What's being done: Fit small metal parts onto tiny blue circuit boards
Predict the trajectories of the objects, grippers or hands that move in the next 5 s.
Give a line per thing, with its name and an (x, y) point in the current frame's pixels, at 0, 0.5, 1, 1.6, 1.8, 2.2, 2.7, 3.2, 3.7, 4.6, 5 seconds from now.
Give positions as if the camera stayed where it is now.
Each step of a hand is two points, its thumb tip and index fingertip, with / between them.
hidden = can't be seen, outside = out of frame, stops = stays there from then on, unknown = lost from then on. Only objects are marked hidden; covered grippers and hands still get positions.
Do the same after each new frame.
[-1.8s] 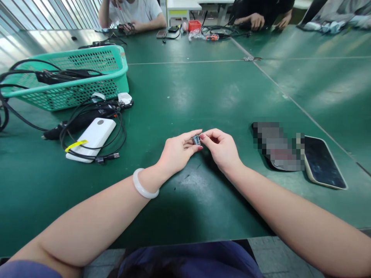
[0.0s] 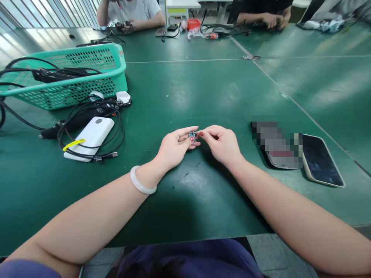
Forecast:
tiny blue circuit board: (192, 136) (183, 131) (188, 134) (179, 129) (172, 126) (190, 131) (193, 137) (175, 122) (176, 123) (189, 134) (181, 125)
left hand: (194, 138)/(197, 127) (186, 133)/(188, 125) (192, 141)/(192, 127) (178, 128)/(180, 123) (171, 124)/(172, 120) (194, 133)/(189, 127) (199, 143)/(194, 134) (173, 122)/(172, 120) (176, 124)/(173, 121) (198, 137)/(189, 130) (182, 126)/(179, 123)
right hand: (202, 131)/(198, 136) (200, 135)/(198, 138) (205, 132)/(203, 136) (190, 145)/(188, 147) (194, 140)/(193, 143) (198, 136)/(198, 139) (199, 137)/(195, 140) (190, 141)/(184, 134) (191, 138)/(188, 141) (194, 131)/(192, 130) (197, 132)/(191, 130)

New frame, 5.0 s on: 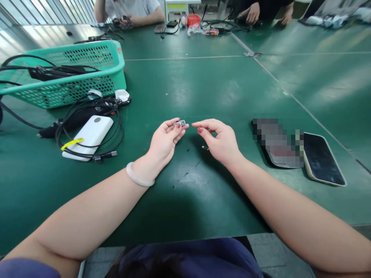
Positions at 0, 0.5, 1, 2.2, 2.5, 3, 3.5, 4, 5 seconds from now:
tiny blue circuit board: (181, 124) (184, 125) (190, 131) (188, 129) (188, 130) (188, 130) (188, 130) (188, 130) (192, 136)
small silver metal clip: (205, 148) (205, 148) (205, 148) (205, 148) (198, 144) (198, 145) (199, 143) (200, 142) (196, 136)
left hand: (182, 124)/(179, 121) (186, 126)/(181, 123) (197, 133)/(190, 128) (192, 130)/(187, 126) (192, 131)/(187, 126) (192, 131)/(188, 126) (191, 130)/(188, 126) (193, 132)/(188, 126) (199, 142)/(193, 133)
right hand: (197, 131)/(191, 128) (190, 142)/(187, 145) (198, 129)/(193, 133) (199, 147)/(199, 144) (202, 144)/(198, 147) (201, 143)/(199, 146) (212, 140)/(203, 145) (205, 140)/(201, 143) (201, 132)/(195, 136)

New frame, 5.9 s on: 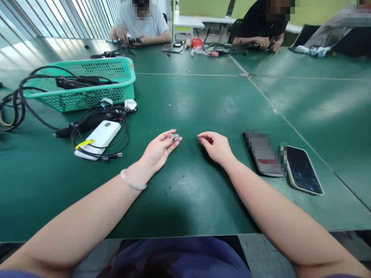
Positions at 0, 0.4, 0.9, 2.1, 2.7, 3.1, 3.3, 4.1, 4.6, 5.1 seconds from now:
tiny blue circuit board: (174, 137) (108, 169) (97, 181) (94, 181) (176, 133) (176, 143) (177, 143) (187, 147) (189, 149) (189, 151)
small silver metal clip: hidden hidden (104, 181) (106, 178) (200, 153) stops
left hand: (173, 137)/(174, 132) (109, 168)/(111, 160) (100, 176)/(100, 175) (99, 181)/(103, 169) (181, 134)/(185, 128) (180, 139)/(183, 136) (180, 140)/(184, 135) (193, 155)/(192, 139) (193, 156)/(194, 142) (191, 156)/(195, 144)
right hand: (200, 139)/(197, 138) (199, 140)/(195, 136) (200, 139)/(196, 133) (199, 140)/(195, 133) (200, 141)/(196, 135) (204, 144)/(202, 144) (200, 151)/(200, 149) (194, 147)/(192, 147) (193, 148)/(191, 149) (194, 148)/(192, 152)

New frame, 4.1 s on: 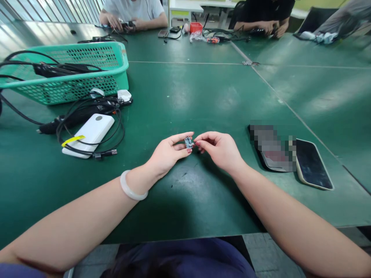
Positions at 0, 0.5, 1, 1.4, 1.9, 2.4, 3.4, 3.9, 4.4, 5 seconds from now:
left hand: (195, 152)/(193, 134) (195, 152)/(196, 137) (192, 152)/(197, 138) (192, 151)/(196, 138) (195, 150)/(192, 137) (185, 141)/(182, 137) (193, 148)/(189, 139) (195, 153)/(190, 145) (196, 153)/(191, 145) (193, 148)/(192, 141)
right hand: (196, 142)/(194, 143) (195, 143)/(193, 145) (196, 143)/(194, 147) (196, 143)/(195, 147) (201, 138)/(198, 141) (204, 147)/(203, 151) (202, 144)/(199, 149) (195, 143)/(193, 147) (193, 145)/(190, 146) (206, 146)/(204, 146)

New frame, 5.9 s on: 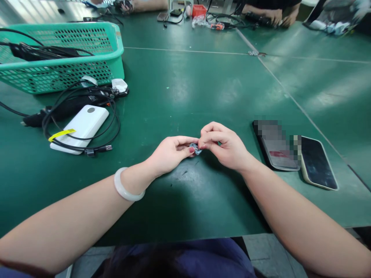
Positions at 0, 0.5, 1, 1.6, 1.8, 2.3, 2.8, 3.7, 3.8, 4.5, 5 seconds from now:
tiny blue circuit board: (195, 148) (196, 148) (190, 141) stops
small silver metal clip: (201, 142) (201, 144) (199, 141) (200, 142) (201, 142) (198, 143) (201, 145) (207, 148) (208, 147) (207, 144) (204, 143)
left hand: (201, 149)/(202, 143) (201, 148)/(202, 141) (197, 145)/(190, 138) stops
right hand: (201, 143)/(199, 150) (204, 139)/(200, 144) (201, 145)/(199, 149) (199, 140)/(195, 143) (204, 136)/(199, 137) (204, 141)/(201, 145) (210, 144)/(203, 149) (214, 143)/(205, 149) (213, 141)/(205, 145) (207, 145)/(206, 142) (212, 142)/(203, 142)

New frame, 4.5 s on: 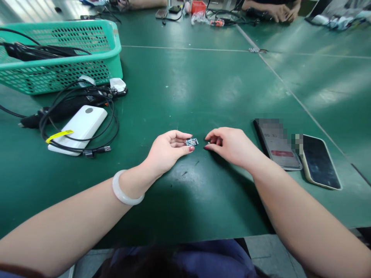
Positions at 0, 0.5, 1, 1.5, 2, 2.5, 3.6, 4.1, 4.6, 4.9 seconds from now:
tiny blue circuit board: (192, 142) (192, 142) (193, 144) (193, 148) (193, 146) (190, 139) (180, 149) (142, 163) (106, 176) (86, 183)
small silver metal clip: (208, 144) (204, 142) (205, 139) (198, 150) (197, 146) (194, 139) hidden hidden hidden (93, 181)
left hand: (197, 148)/(192, 138) (197, 149)/(192, 138) (198, 151)/(193, 141) (199, 155)/(195, 145) (197, 153)/(194, 143) (195, 145)/(191, 134) (189, 156)/(181, 142) unknown
right hand: (208, 144)/(206, 141) (212, 141)/(203, 141) (214, 137)/(207, 141) (207, 145)/(198, 150) (205, 143)/(199, 147) (197, 142)/(197, 142) (183, 153)/(182, 150) (186, 151)/(180, 142) (189, 147)/(183, 141) (191, 144)/(186, 139)

